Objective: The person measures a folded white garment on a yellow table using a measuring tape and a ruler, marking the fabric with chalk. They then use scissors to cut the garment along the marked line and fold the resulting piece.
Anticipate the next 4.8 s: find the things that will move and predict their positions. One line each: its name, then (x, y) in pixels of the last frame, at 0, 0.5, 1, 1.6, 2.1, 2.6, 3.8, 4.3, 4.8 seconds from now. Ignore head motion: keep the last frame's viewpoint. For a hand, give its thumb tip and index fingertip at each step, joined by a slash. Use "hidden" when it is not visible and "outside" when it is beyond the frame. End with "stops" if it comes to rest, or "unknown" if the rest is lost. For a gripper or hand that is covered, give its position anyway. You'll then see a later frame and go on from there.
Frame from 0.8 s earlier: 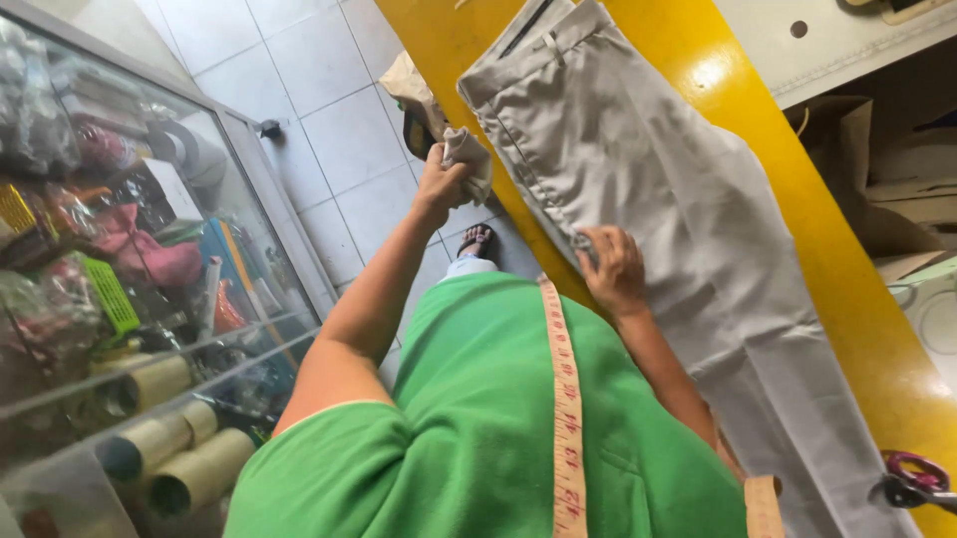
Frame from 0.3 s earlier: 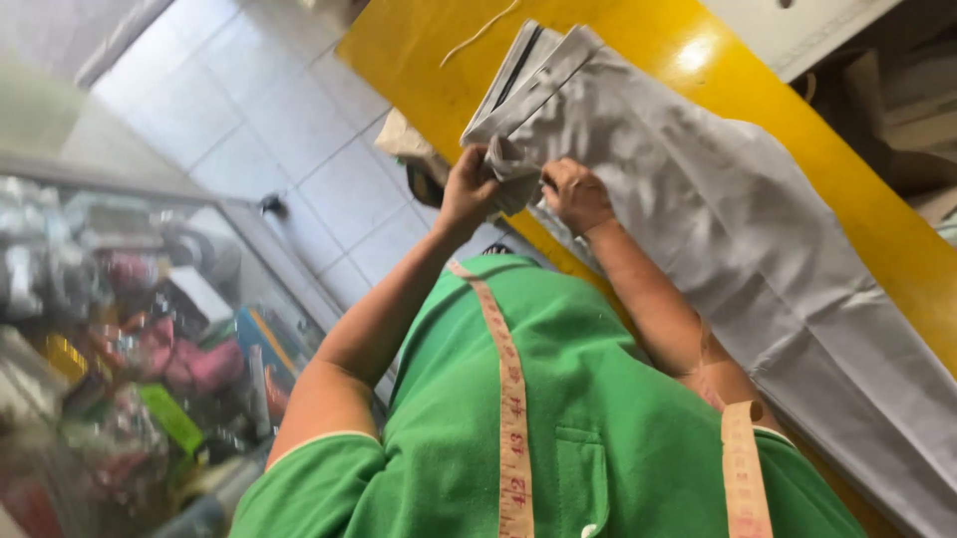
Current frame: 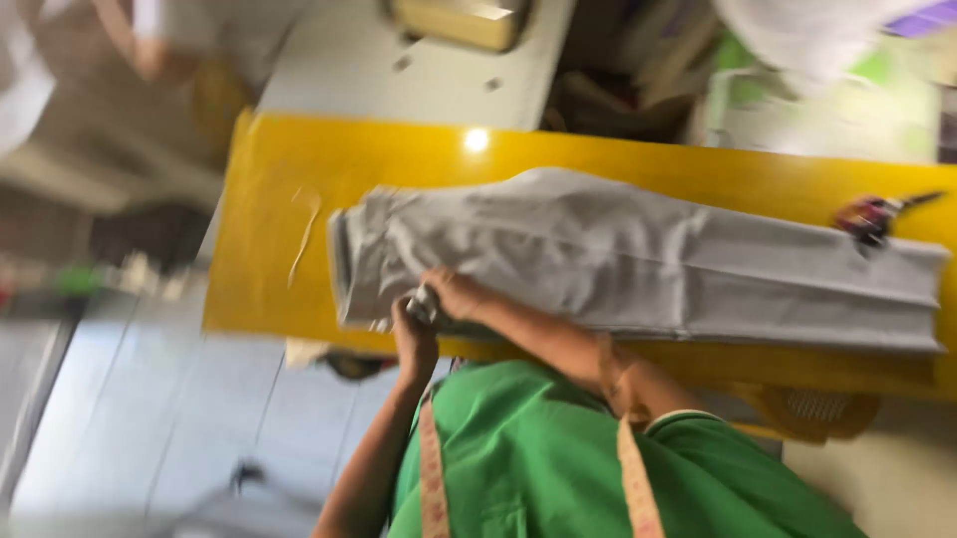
light grey trousers: (613, 266) (626, 263) (621, 259) (607, 259) (592, 264) (640, 254) (565, 252) (553, 252) (551, 248)
left hand: (435, 322)/(412, 298) (439, 311)/(432, 294) (437, 309)/(443, 304) (404, 273)/(349, 246) unknown
right hand: (430, 293)/(421, 291) (425, 297)/(426, 296) (453, 317)/(434, 289) (641, 353)/(649, 332) (839, 331)/(879, 332) (930, 306)/(923, 326) (624, 312)/(610, 279) (690, 285)/(714, 262) (678, 272)/(688, 270)

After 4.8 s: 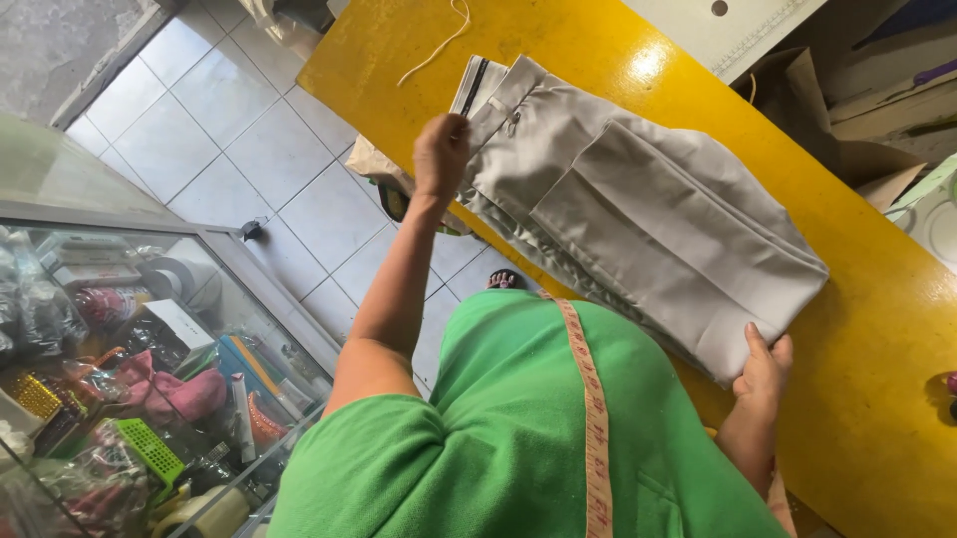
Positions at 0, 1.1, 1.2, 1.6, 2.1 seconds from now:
light grey trousers: (650, 221) (643, 216) (642, 220) (633, 204) (564, 173)
left hand: (466, 128)/(469, 123) (511, 136)/(524, 113) (491, 127)/(491, 102) (487, 133)/(485, 114) (491, 115)/(455, 91)
right hand: (752, 321)/(761, 326) (751, 321)/(761, 336) (755, 320)/(767, 323) (725, 273)/(747, 237) (608, 295)/(621, 252)

